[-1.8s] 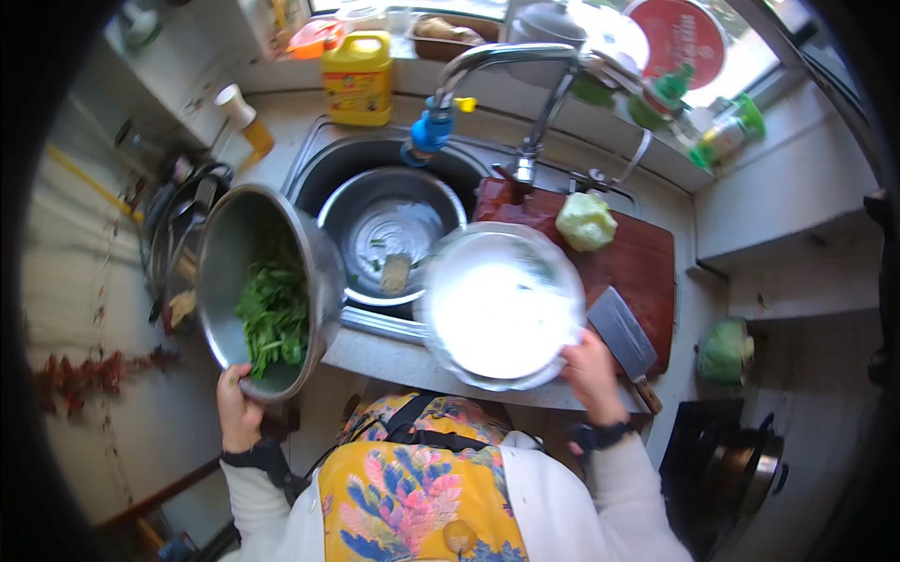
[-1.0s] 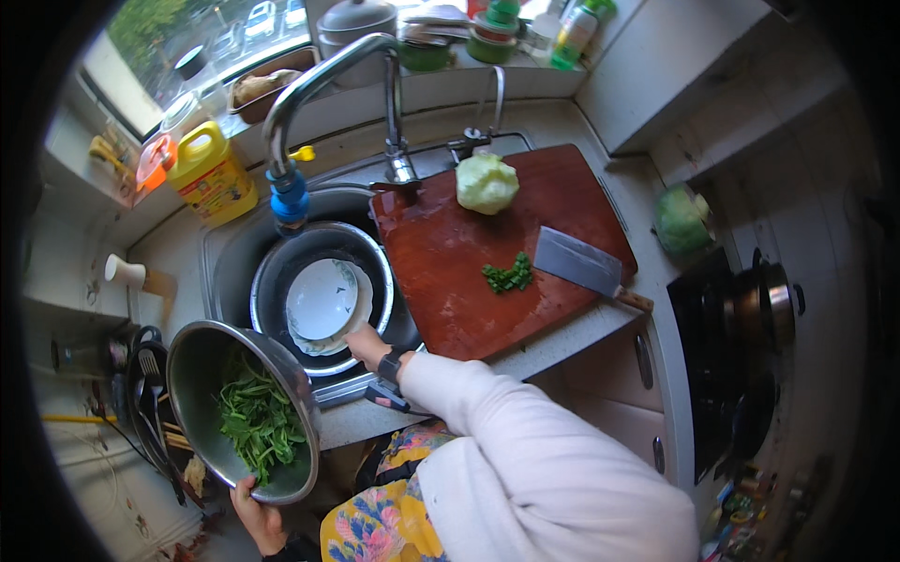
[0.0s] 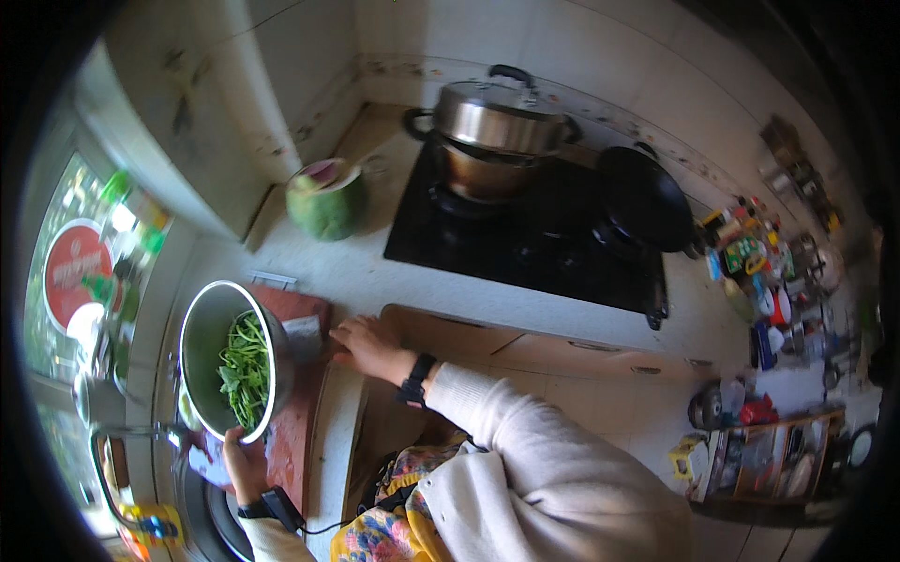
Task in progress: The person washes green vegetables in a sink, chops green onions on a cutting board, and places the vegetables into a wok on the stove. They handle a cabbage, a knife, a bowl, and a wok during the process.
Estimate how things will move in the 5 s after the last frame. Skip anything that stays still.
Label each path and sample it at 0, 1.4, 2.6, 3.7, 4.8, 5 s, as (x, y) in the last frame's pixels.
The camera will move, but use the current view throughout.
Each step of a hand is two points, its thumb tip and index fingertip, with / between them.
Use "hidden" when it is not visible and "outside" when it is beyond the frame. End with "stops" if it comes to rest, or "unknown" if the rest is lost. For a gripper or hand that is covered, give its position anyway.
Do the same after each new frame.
steel mixing bowl: (236, 361) (269, 318) stops
bunch of leafy greens: (245, 370) (273, 326) stops
cleaver with wooden handle: (305, 334) (343, 338) stops
black wok: (644, 200) (644, 200) (645, 177) (653, 172) (669, 165) (669, 165)
oil jug with blue lid: hidden hidden (760, 267) (775, 267) (721, 205) (711, 197)
left hand: (226, 400)/(230, 393) (320, 405)/(311, 391) (653, 288)/(636, 282) (666, 284)/(651, 284) (588, 322)/(568, 304) (578, 325)/(559, 309)
right hand: (333, 322)/(329, 302) (853, 179)/(866, 180) (750, 294)/(753, 292) (781, 276)/(777, 274) (726, 185)/(729, 191) (711, 178)/(715, 180)

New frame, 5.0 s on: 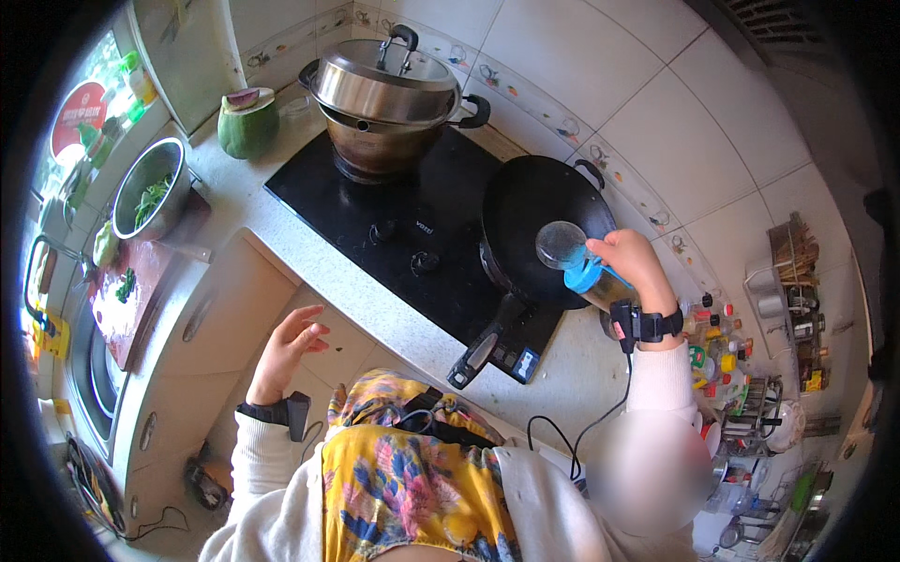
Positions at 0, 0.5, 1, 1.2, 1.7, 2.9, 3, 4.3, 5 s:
oil jug with blue lid: (596, 281) (617, 221) (621, 277) (606, 257) (635, 237) (615, 331) (633, 363) (680, 406) (680, 406)
long green gourd: (656, 418) (656, 418) (656, 418) (656, 418) (656, 418) (656, 418) (656, 418) (629, 393) (626, 447)
left hand: (317, 324)/(321, 309) (314, 329)/(319, 315) (326, 325)/(330, 311) (325, 325)/(329, 311) (319, 332)/(325, 318) (376, 325)/(378, 308) (393, 327)/(391, 308) (546, 391)/(547, 368) (557, 385)/(552, 366)
right hand: (589, 242)/(602, 255) (617, 187)/(633, 198) (618, 240)/(636, 251) (607, 218)/(624, 235) (645, 206)/(657, 224) (662, 344)/(648, 346) (674, 384)/(658, 385) (629, 413)/(645, 400) (623, 468)/(617, 457)

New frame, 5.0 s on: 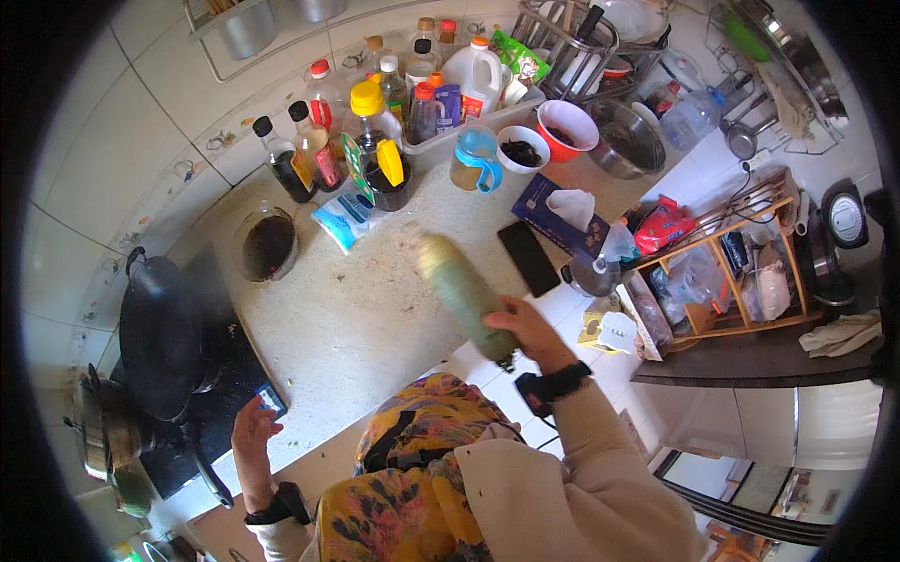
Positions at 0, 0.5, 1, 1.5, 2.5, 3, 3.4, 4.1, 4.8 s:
long green gourd: (465, 295) (626, 215) (593, 189) stops
glass bowl of dark sauce: (267, 244) (267, 244) (267, 244) (267, 244) (267, 244) (265, 243) (283, 252) (435, 237) (452, 223)
left hand: (263, 417)/(259, 399) (387, 345)/(377, 321) (568, 219)/(558, 180) (563, 218)/(566, 208) (267, 275)/(260, 295) (272, 274)/(276, 271) (286, 288)/(289, 284) (420, 271)/(421, 267) (378, 318)/(368, 310)
right hand: (491, 319)/(483, 308) (627, 224)/(627, 224) (583, 251)/(595, 207) (569, 260)/(583, 212) (512, 218)/(506, 197) (479, 238)/(471, 223) (504, 233)/(500, 221) (569, 191)/(562, 182) (494, 178)/(498, 182)

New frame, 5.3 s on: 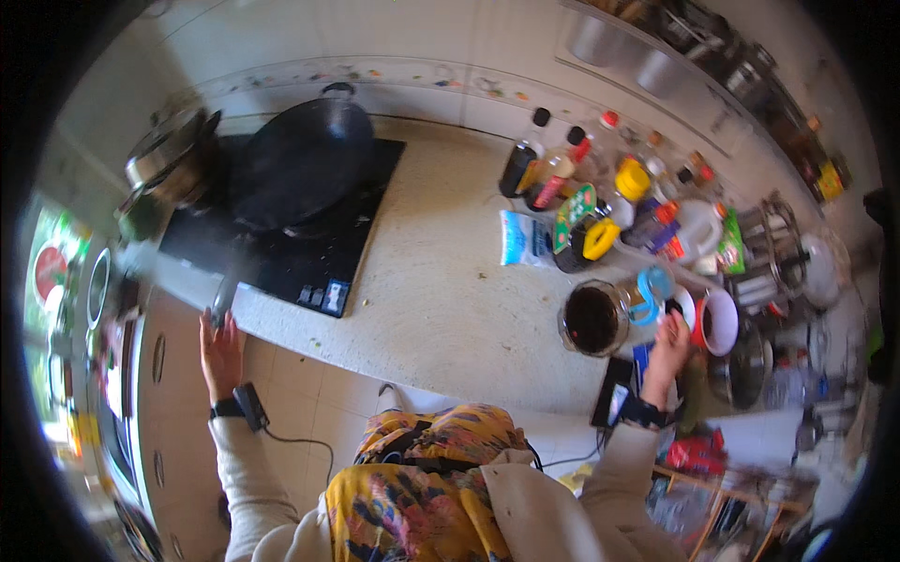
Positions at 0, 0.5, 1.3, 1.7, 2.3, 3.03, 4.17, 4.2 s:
left hand: (202, 327)/(210, 311) (196, 325)/(199, 312) (263, 395)/(251, 388) (273, 400)/(262, 392) (294, 393)/(290, 380) (318, 352)/(315, 346) (241, 256)/(231, 251) (245, 251)/(232, 247)
right hand: (664, 320)/(670, 313) (690, 358)/(694, 353) (700, 325)/(700, 324) (697, 310)/(699, 307) (697, 298)/(700, 293) (716, 334)/(725, 325) (652, 276)/(652, 261) (646, 269)/(647, 254)

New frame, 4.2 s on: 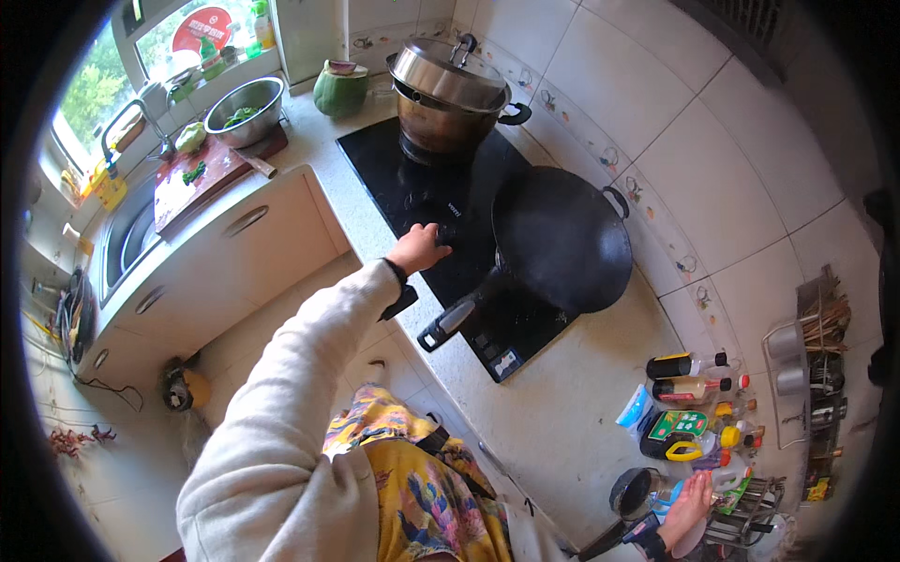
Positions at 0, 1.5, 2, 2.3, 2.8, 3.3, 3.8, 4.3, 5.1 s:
cleaver with wooden handle: (253, 160) (253, 160) (253, 160) (253, 160) (253, 160) (252, 158) (223, 175) (214, 205) (329, 160)
chopped green onions: (193, 173) (193, 173) (193, 173) (193, 173) (193, 173) (189, 178) (185, 184) (190, 184) (309, 86)
left hand: (448, 251)/(433, 232) (266, 307)/(266, 301) (252, 295)/(253, 286) (220, 264)/(220, 257) (200, 203)/(190, 188) (211, 185)/(212, 169) (193, 207)/(189, 182) (201, 205)/(196, 197) (325, 124)/(328, 101)
right hand: (701, 481)/(705, 472) (618, 223)/(615, 220) (634, 212)/(636, 211) (648, 236)/(647, 212) (259, 154)/(262, 142) (276, 188)/(272, 166) (237, 199)/(240, 204) (227, 224)/(229, 236) (321, 216)/(309, 242)

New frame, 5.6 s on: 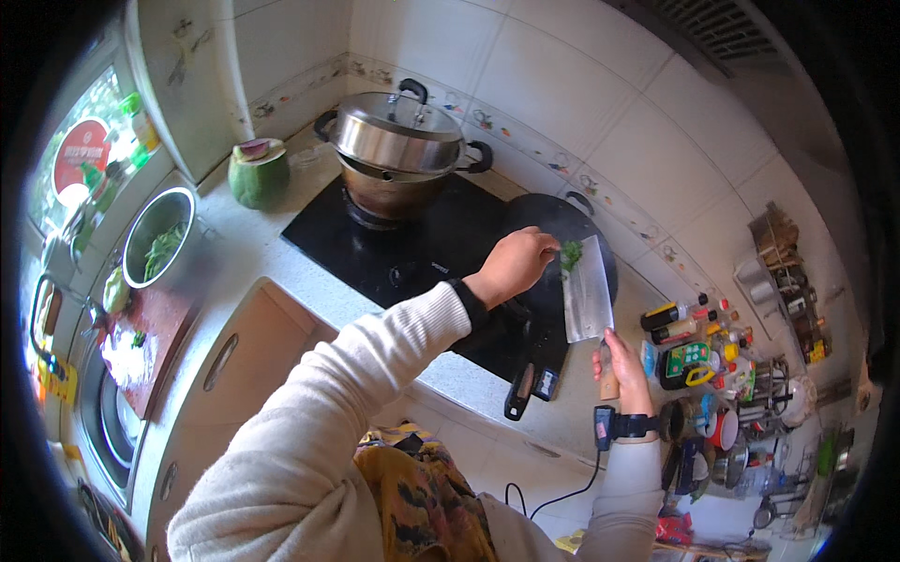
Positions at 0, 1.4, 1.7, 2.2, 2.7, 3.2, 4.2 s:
steel mixing bowl: (163, 239) (163, 255) (110, 322) (116, 360) (183, 354) (332, 367) (379, 379)
bunch of leafy greens: (163, 250) (177, 263) (126, 330) (123, 365) (184, 354) (326, 338) (395, 333)
cleaver with wooden handle: (588, 292) (405, 274) (214, 279) (150, 263) (147, 291) stops
chopped green onions: (571, 256) hidden hidden hidden hidden (567, 320) (567, 320)
left hand: (544, 254)/(551, 244) (156, 310)/(159, 307) (121, 388)/(123, 387) (136, 428)/(137, 414) (163, 397)/(170, 375) (268, 397)/(284, 379) (313, 414)/(325, 396)
right hand: (607, 329)/(600, 342) (453, 336)/(432, 357) (235, 312)/(236, 319) (176, 279)/(180, 273) (193, 358)/(180, 324) (366, 327)/(351, 310) (437, 323)/(436, 299)

